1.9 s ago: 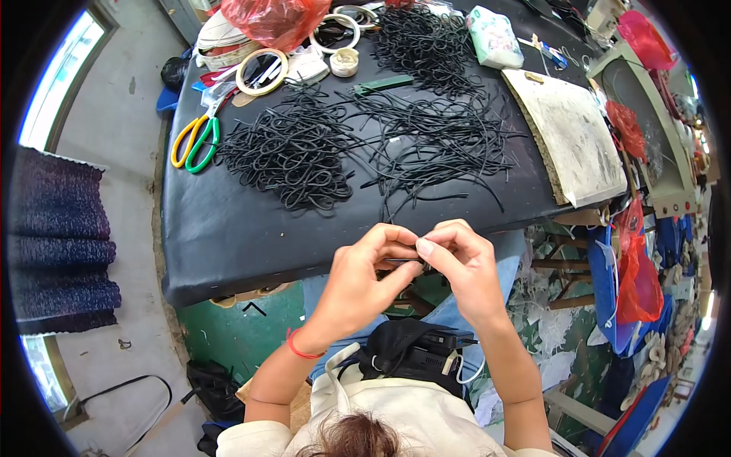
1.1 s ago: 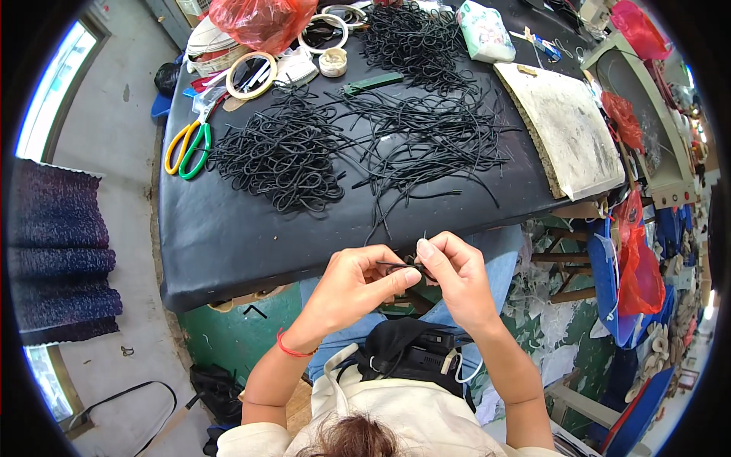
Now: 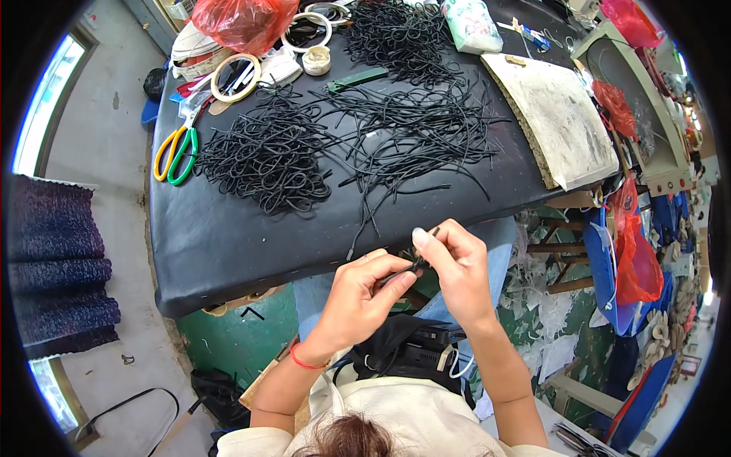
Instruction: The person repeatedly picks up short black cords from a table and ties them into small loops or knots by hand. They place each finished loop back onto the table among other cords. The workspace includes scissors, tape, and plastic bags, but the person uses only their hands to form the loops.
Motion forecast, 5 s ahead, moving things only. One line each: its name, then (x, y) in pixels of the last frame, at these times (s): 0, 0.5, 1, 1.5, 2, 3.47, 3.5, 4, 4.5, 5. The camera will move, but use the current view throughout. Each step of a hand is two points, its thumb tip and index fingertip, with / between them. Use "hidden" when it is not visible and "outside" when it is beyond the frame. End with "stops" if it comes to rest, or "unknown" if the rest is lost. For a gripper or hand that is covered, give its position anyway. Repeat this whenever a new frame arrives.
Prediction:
short black cord: (416, 262) (411, 227) (408, 236) (410, 228) (411, 235) hidden hidden hidden hidden hidden
short black cord: hidden hidden hidden hidden hidden (410, 145) (410, 139) (401, 192) (393, 226) (374, 207)
left hand: (410, 281)/(410, 269) (414, 241)/(413, 220) (411, 248)/(419, 249) (403, 234)/(405, 226) (404, 240)/(405, 244) (328, 191)/(318, 166) (360, 209)/(355, 184) (382, 212)/(391, 193) (380, 227)/(394, 223) (371, 213)/(385, 207)
right hand: (418, 234)/(427, 258) (434, 206)/(431, 233) (419, 215)/(409, 230) (425, 240)/(422, 226) (423, 249)/(415, 241) (423, 133)/(426, 128) (427, 123)/(430, 118) (437, 187)/(421, 167) (433, 218)/(417, 203) (402, 226)/(396, 207)

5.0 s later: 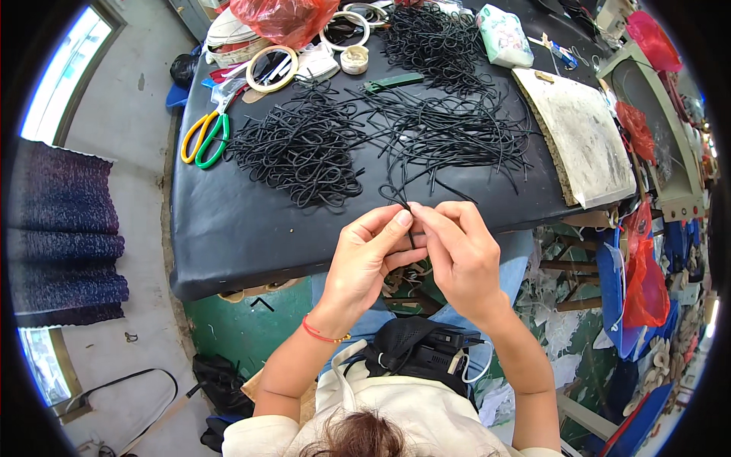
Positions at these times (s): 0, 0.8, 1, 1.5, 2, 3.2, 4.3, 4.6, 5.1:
short black cord: (404, 209) (414, 225) (409, 239) (416, 234) (418, 233) (424, 261) (422, 252) stops
left hand: (401, 214)/(414, 210) (406, 234)/(413, 236) (398, 232)/(404, 233) (408, 240)/(418, 226) (409, 242)/(408, 225) (425, 279)/(420, 273) (413, 260)/(417, 254) (411, 254)/(411, 251) (410, 247)/(412, 240)
right hand: (430, 229)/(426, 210) (439, 240)/(434, 222) (444, 264)/(438, 249) (430, 259)/(423, 245) (424, 254)/(423, 245) (427, 249)/(438, 267) (430, 246)/(431, 252) (426, 260)/(423, 255) (429, 265)/(419, 252)

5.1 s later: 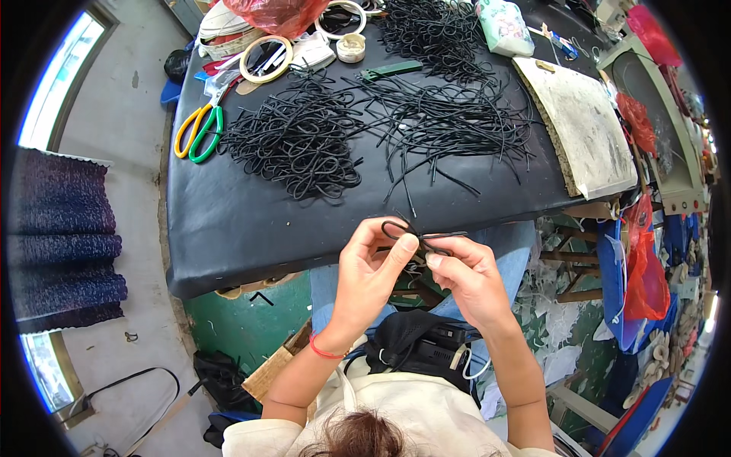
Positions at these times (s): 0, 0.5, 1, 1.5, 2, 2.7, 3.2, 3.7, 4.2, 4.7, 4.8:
short black cord: (419, 240) (420, 240) (421, 235) (428, 240) (438, 244) (421, 238) hidden hidden hidden hidden hidden
short black cord: hidden hidden hidden hidden hidden hidden hidden (473, 129) (455, 214) (412, 200) (415, 204)
left hand: (411, 239)/(413, 231) (420, 245)/(431, 244) (411, 233)/(419, 229) (430, 248)/(424, 245) (433, 254)/(434, 250) (415, 241)/(417, 245) (288, 129)/(274, 114) (440, 178)/(439, 154) (428, 245)/(436, 246) (410, 214)/(423, 208) (410, 212)/(422, 207)
right hand: (431, 257)/(420, 244) (432, 226)/(425, 224) (468, 209)/(446, 214) (439, 233)/(448, 249) (447, 223)/(442, 244) (428, 246)/(423, 244) (425, 142)/(425, 137) (509, 106)/(506, 100) (494, 193)/(502, 180) (438, 223)/(434, 204) (434, 228)/(430, 210)

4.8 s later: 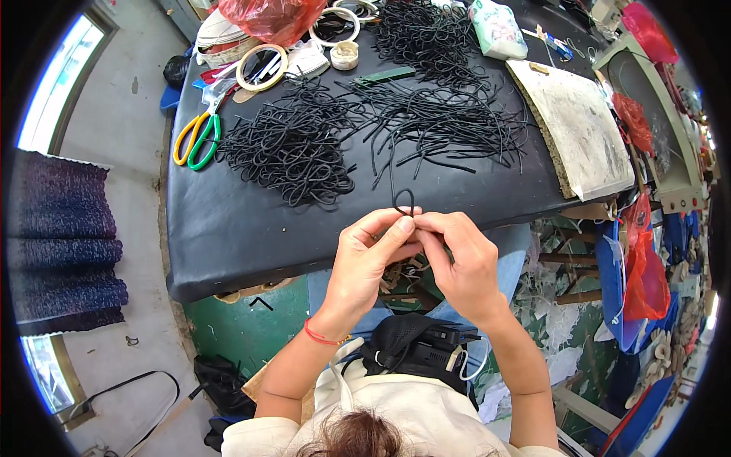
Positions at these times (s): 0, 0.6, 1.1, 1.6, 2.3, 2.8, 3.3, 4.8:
short black cord: (408, 209) (415, 228) (431, 232) (417, 231) (434, 233) (436, 259) (423, 261) (432, 256)
left hand: (402, 218)/(415, 213) (410, 231)/(420, 234) (415, 244)/(427, 226) (409, 236)/(412, 226) (425, 245)/(425, 233) (430, 281)/(429, 266) (427, 280)/(425, 269) (433, 265)/(435, 251)
right hand: (427, 233)/(422, 216) (430, 237)/(431, 223) (444, 223)/(443, 218) (431, 260)/(417, 245) (433, 231)/(443, 224) (433, 232)/(435, 238) (432, 246)/(433, 260) (442, 238)/(443, 243)

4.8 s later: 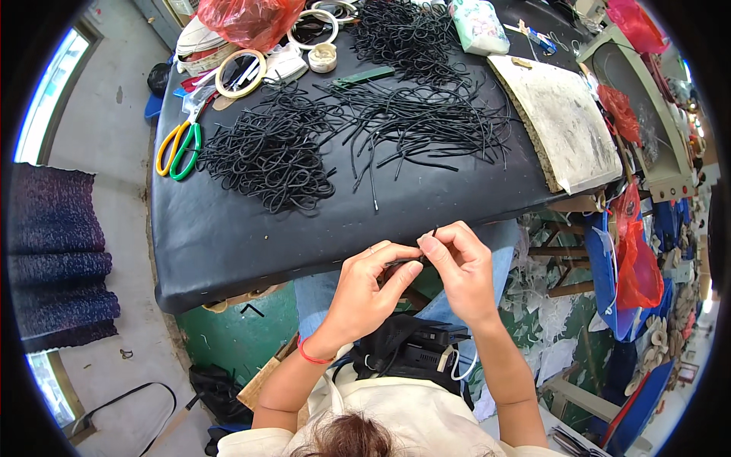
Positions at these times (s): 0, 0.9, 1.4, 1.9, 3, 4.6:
short black cord: (416, 257) (407, 245) (410, 249) (394, 237) (409, 252) (364, 217)
left hand: (417, 267)/(419, 253) (402, 249)/(404, 254) (401, 252)/(402, 253) (399, 240)/(404, 233) (412, 261)/(415, 252) (356, 220)/(363, 220)
right hand: (425, 239)/(426, 244) (414, 255)/(412, 249) (428, 226)/(413, 238) (423, 230)/(420, 226) (418, 239)/(417, 241) (420, 220)/(412, 220)

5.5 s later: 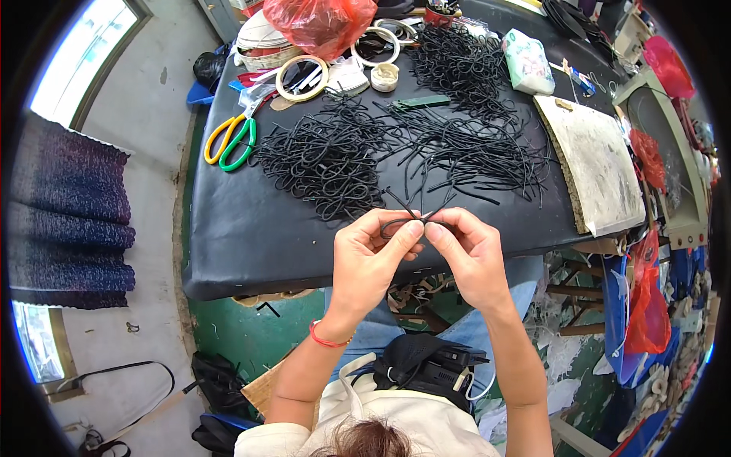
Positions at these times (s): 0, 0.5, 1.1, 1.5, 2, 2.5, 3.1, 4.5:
short black cord: (420, 221) (316, 155) hidden hidden hidden hidden hidden hidden
short black cord: hidden (468, 179) (427, 233) (405, 223) (408, 250) (417, 238) (423, 257) (438, 275)
left hand: (416, 225)/(416, 215) (332, 160)/(317, 149) (411, 247)/(412, 239) (398, 233)/(408, 230) (388, 227)/(400, 226) (411, 249)/(416, 247) (412, 259)/(419, 246) (435, 288)/(432, 269)
right hand: (432, 227)/(425, 224) (471, 186)/(467, 174) (455, 228)/(446, 209) (429, 236)/(431, 228) (443, 250)/(443, 236) (455, 260)/(450, 246) (438, 279)/(427, 267) (446, 242)/(442, 252)

